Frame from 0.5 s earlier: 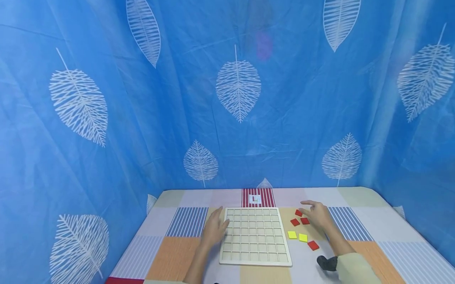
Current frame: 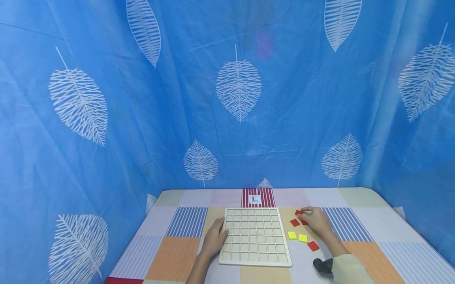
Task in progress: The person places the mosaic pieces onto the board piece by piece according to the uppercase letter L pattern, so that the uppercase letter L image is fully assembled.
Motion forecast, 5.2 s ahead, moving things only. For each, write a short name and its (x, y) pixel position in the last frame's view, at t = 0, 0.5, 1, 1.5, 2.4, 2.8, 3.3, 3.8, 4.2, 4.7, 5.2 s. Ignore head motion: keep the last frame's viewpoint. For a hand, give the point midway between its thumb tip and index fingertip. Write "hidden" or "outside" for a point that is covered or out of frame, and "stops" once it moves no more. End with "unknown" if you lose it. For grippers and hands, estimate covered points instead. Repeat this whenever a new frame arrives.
red square mosaic tile: (299, 212) (299, 210) (272, 201) (247, 210) (244, 218) stops
red square mosaic tile: (295, 222) (295, 222) (295, 222) (295, 222) (295, 222) (295, 222) (295, 222) (295, 223) (281, 214) (251, 215) (245, 223)
right hand: (302, 215) (302, 213) (274, 203) (248, 212) (249, 215) (273, 212) (296, 221) (298, 226) (283, 216) (254, 218) (248, 225)

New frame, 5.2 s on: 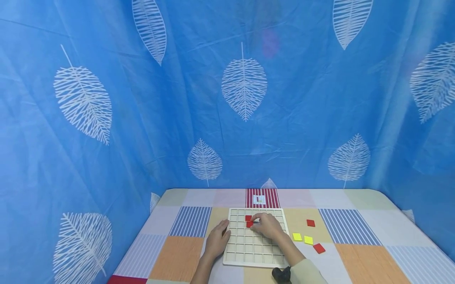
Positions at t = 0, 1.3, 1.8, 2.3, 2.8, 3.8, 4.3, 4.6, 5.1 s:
red square mosaic tile: (311, 223) (311, 223) (311, 223) (310, 225) (298, 214) (250, 227) (248, 231) stops
right hand: (252, 226) (302, 211) (314, 221) (314, 226) (301, 217) (253, 229) (251, 233) (251, 231) (269, 225)

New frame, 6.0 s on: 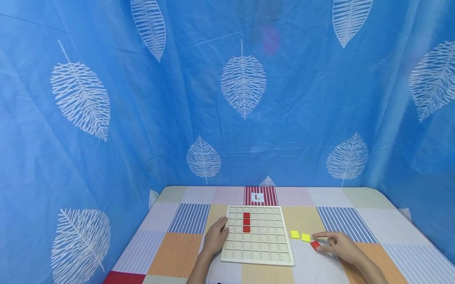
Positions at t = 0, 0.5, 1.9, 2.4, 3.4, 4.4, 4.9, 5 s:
red square mosaic tile: (316, 245) (316, 245) (248, 236) stops
yellow square mosaic tile: (295, 234) (295, 234) (295, 234) (295, 234) (294, 233) (276, 224) (259, 235) (258, 235)
right hand: (316, 243) (318, 246) (249, 238) (248, 237) (297, 234) (279, 226) (262, 236) (261, 237)

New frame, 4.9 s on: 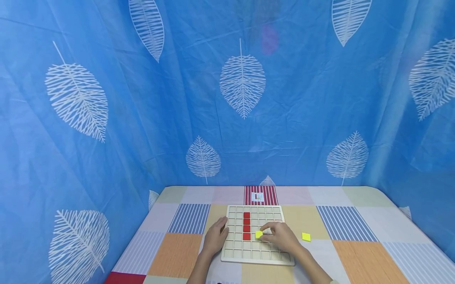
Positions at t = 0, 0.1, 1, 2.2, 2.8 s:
yellow square mosaic tile: (306, 237) (306, 237) (306, 237) (305, 235) (275, 229)
right hand: (262, 236) (261, 237) (266, 233) (307, 236) (278, 231)

